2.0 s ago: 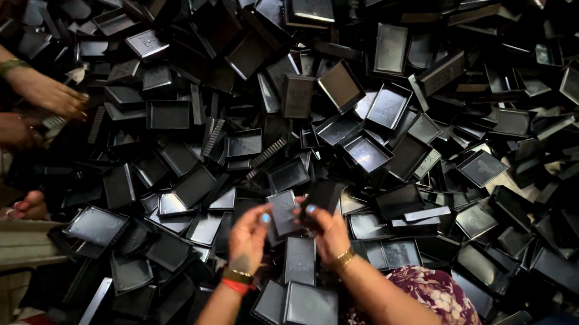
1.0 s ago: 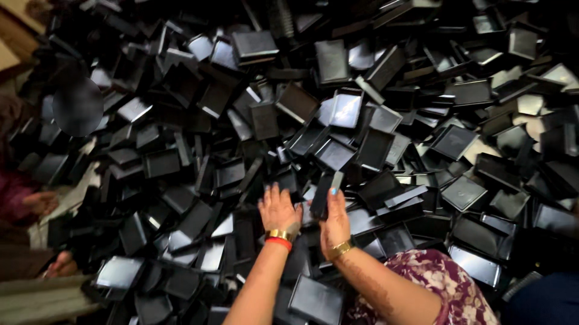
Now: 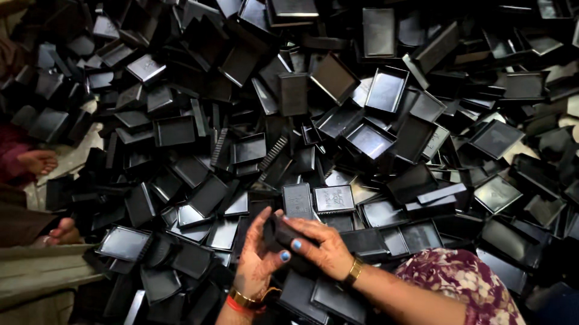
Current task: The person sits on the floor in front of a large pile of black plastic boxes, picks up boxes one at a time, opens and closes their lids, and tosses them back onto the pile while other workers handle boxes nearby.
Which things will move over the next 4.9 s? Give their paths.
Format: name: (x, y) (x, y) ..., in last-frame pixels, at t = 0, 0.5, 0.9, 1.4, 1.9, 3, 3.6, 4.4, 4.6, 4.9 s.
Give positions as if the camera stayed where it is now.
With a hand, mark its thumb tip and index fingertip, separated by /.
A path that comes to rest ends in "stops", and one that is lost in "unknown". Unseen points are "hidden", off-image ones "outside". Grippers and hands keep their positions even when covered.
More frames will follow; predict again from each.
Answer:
black plastic box half: (288, 235) (288, 238) (293, 227) (320, 241) (320, 237) hidden hidden hidden hidden hidden
black plastic box half: (272, 237) (280, 243) (291, 231) (318, 245) (320, 238) hidden hidden hidden hidden hidden
glossy black box half: (124, 244) (124, 244) (124, 244) (124, 244) (143, 241) (309, 219) (299, 220) (300, 221) (300, 223) (300, 231)
black plastic box half: (337, 301) (337, 301) (337, 301) (319, 295) (305, 290) (318, 207) (311, 218) (305, 220) (305, 221) (302, 229)
left hand: (286, 256)/(270, 214) (289, 256)/(277, 219) (285, 238)/(273, 218) (295, 285)/(308, 262) (155, 243)/(155, 245) (301, 233)/(301, 214) (310, 230)/(292, 197) (301, 220)/(289, 199) (297, 217)/(288, 201) (282, 206)/(279, 216)
right hand: (295, 245)/(288, 224) (296, 250)/(285, 227) (311, 238)/(305, 217) (316, 237)/(298, 225) (307, 310)/(283, 276) (332, 213)/(310, 188) (314, 232)/(311, 195) (306, 250)/(306, 203) (311, 246)/(302, 207) (314, 223)/(313, 207)

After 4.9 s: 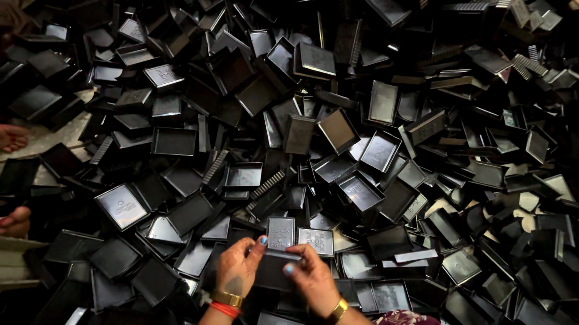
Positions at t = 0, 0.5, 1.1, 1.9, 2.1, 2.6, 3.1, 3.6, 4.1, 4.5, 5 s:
glossy black box half: (276, 270) (290, 290) (290, 290) hidden hidden hidden hidden hidden hidden hidden hidden
black plastic box half: (278, 268) (290, 290) (290, 290) hidden hidden hidden hidden hidden hidden hidden hidden
black plastic box half: hidden (248, 233) (268, 201) (249, 245) (278, 253) (269, 260) (282, 252) (281, 255) (260, 314) (251, 284) hidden
embossed black box half: (280, 233) (280, 233) (280, 233) (278, 246) (291, 245) (274, 257) (298, 239) (285, 253) (262, 314) (251, 284) hidden
ribbed black box half: (268, 189) (268, 189) (261, 173) (261, 201) (261, 201) (261, 201) (261, 201) (261, 201) (261, 201) (261, 201) (262, 212)
left hand: (261, 240)/(254, 250) (271, 260)/(265, 235) (258, 207)/(253, 193) (254, 255)/(238, 224) (281, 273)/(273, 235) (271, 258)/(260, 230) (280, 261)/(271, 227) (276, 255)/(265, 230) (278, 275)/(277, 267) (258, 236)/(238, 205) (256, 234)/(248, 224)
right hand: (290, 264)/(291, 247) (289, 256)/(294, 229) (280, 259)/(306, 217) (279, 261)/(292, 229) (286, 267)/(298, 236) (277, 286)/(283, 246) (306, 258)/(305, 232) (283, 282)/(288, 241) (326, 245)/(323, 227) (297, 247)/(301, 227) (292, 256)/(299, 228)

